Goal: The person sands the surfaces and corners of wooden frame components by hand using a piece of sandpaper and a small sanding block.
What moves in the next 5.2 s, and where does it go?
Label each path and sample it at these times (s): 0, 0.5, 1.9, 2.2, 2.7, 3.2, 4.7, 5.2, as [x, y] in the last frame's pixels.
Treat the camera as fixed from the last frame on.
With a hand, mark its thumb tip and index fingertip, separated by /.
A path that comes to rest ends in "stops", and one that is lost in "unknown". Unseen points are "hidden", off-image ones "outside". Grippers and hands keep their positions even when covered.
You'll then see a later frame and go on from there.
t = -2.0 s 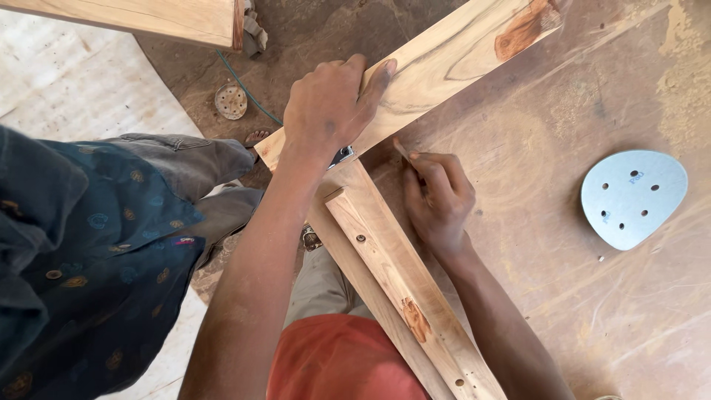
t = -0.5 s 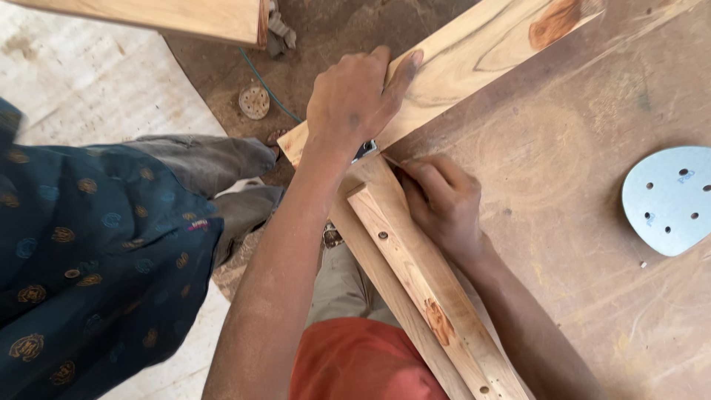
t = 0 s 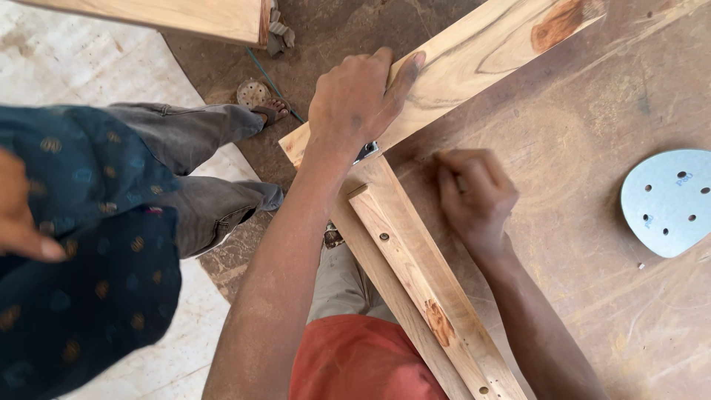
small brown piece of sandpaper: [437, 159] [398, 151] [397, 162] [419, 161] [398, 162] [401, 157] [582, 256] outside
left hand: [421, 58]/[383, 89] [423, 61]/[385, 90] [423, 60]/[383, 87] [423, 59]/[383, 85] [425, 55]/[385, 78] [425, 58]/[383, 90] [437, 61]/[387, 84] [453, 67]/[425, 47]
right hand: [445, 154]/[449, 160] [419, 153]/[413, 145] [409, 172]/[409, 163] [418, 161]/[420, 164] [408, 169]/[410, 165] [413, 167]/[419, 163] [579, 269]/[594, 276] outside

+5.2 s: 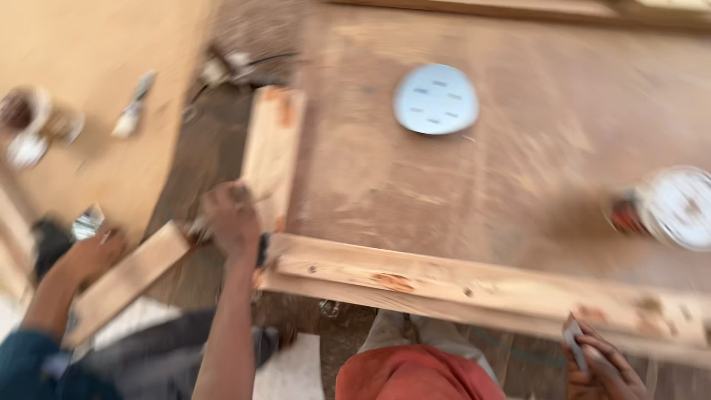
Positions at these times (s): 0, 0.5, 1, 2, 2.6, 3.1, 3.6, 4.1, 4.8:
small brown piece of sandpaper: [574, 340] outside outside outside outside outside outside outside outside
left hand: [243, 182]/[232, 185] [560, 338]/[559, 302] [561, 327]/[563, 282] [628, 361]/[641, 301] [625, 320]/[646, 290] [627, 318]/[649, 286] [621, 318]/[643, 287] [638, 337]/[657, 287] [687, 333]/[709, 299]
right hand: [598, 357]/[582, 338] outside outside outside outside outside outside outside outside

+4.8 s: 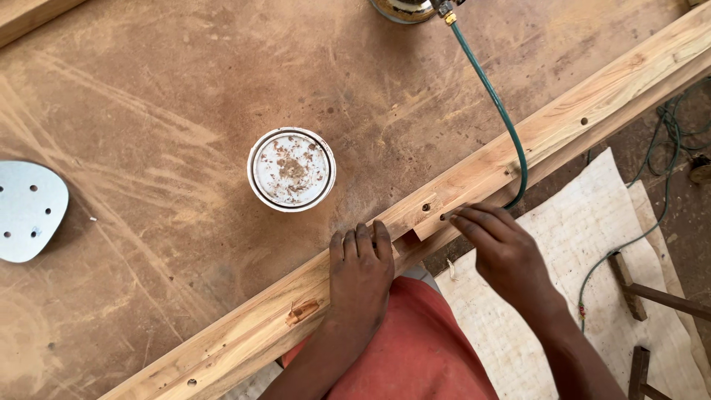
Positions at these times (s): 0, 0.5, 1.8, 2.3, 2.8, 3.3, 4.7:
small brown piece of sandpaper: [451, 214] [446, 223] [444, 195] [457, 200] [446, 230] [451, 199] [551, 182]
left hand: [377, 265]/[375, 224] [378, 266]/[372, 222] [384, 261]/[374, 220] [380, 270]/[374, 224] [376, 264]/[374, 219] [377, 267]/[375, 221] [523, 163]/[483, 124]
right hand: [473, 229]/[449, 216] [467, 234]/[445, 226] [473, 190]/[449, 196] [469, 195]/[462, 197] [473, 241]/[443, 230] [478, 212]/[451, 197] [568, 188]/[556, 177]

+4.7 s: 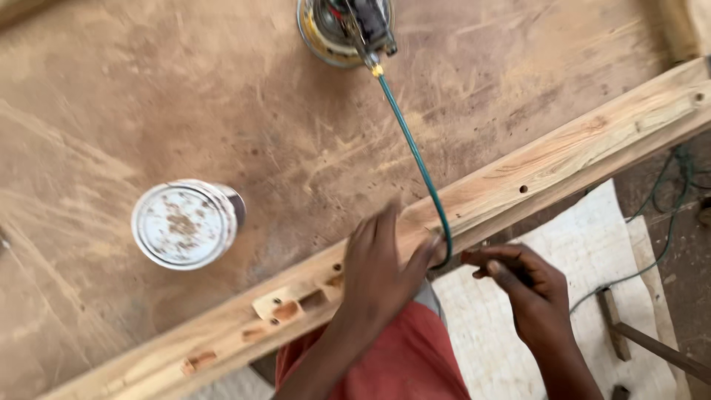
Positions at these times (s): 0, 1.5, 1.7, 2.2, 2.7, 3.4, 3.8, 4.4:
small brown piece of sandpaper: [472, 258] [425, 266] [441, 232] [439, 224] [420, 256] [458, 232] [450, 233] [461, 216]
left hand: [433, 241]/[395, 194] [381, 273]/[379, 251] [382, 269]/[382, 253] [378, 266]/[378, 252] stops
right hand: [487, 267]/[478, 252] [437, 282]/[422, 264] [452, 254]/[445, 233] [446, 246]/[438, 223] [423, 269]/[417, 250] [458, 248]/[455, 229] [459, 251]/[452, 232] [468, 239]/[465, 219]

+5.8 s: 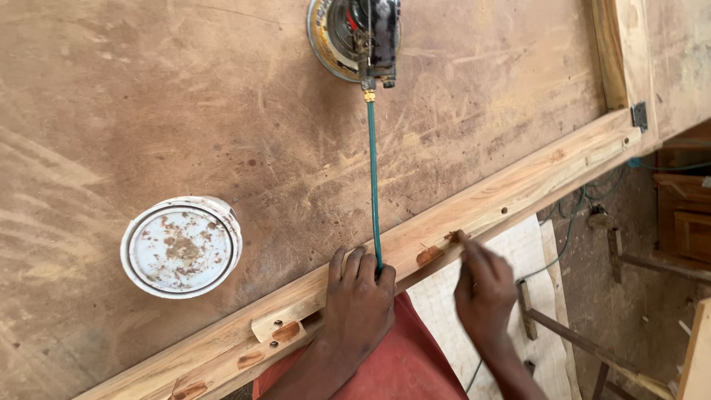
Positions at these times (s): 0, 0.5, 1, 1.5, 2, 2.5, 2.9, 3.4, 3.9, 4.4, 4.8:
small brown piece of sandpaper: [459, 238] [457, 212] [452, 213] [473, 220] [446, 234] [450, 223] [426, 235] [435, 235] [430, 234] [432, 240] [434, 234]
right hand: [467, 252]/[466, 234] [473, 211]/[454, 206] [457, 211]/[445, 208] [486, 224]/[463, 220] [456, 229]/[445, 230] [455, 217]/[445, 217] [440, 234]/[423, 229] [446, 232]/[441, 230] [445, 225]/[427, 228] [456, 234]/[436, 236] [453, 228]/[431, 228]

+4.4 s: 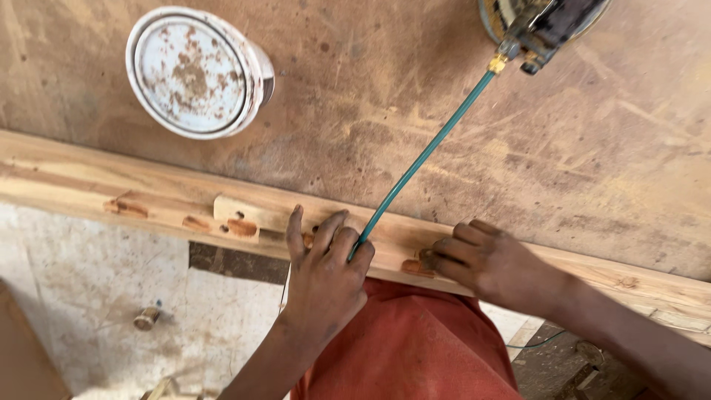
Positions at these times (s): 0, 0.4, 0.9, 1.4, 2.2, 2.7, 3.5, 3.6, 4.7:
small brown piece of sandpaper: [429, 260] [435, 257] [431, 253] [422, 258] [434, 265] [447, 263] [428, 249] [422, 252] [662, 380]
left hand: [355, 258]/[363, 253] [355, 258]/[366, 252] [355, 257]/[364, 254] [353, 259]/[362, 252] [354, 262]/[363, 253] [354, 260]/[361, 254] [361, 266]/[369, 247] [361, 271]/[371, 248] [511, 344]/[527, 307]
right hand: [455, 273]/[435, 260] [458, 265]/[437, 249] [446, 252]/[428, 236] [444, 269]/[425, 256] [442, 266]/[430, 254] [467, 275]/[447, 255] [428, 247]/[419, 245] [426, 251]/[417, 247] [659, 388]/[664, 376]

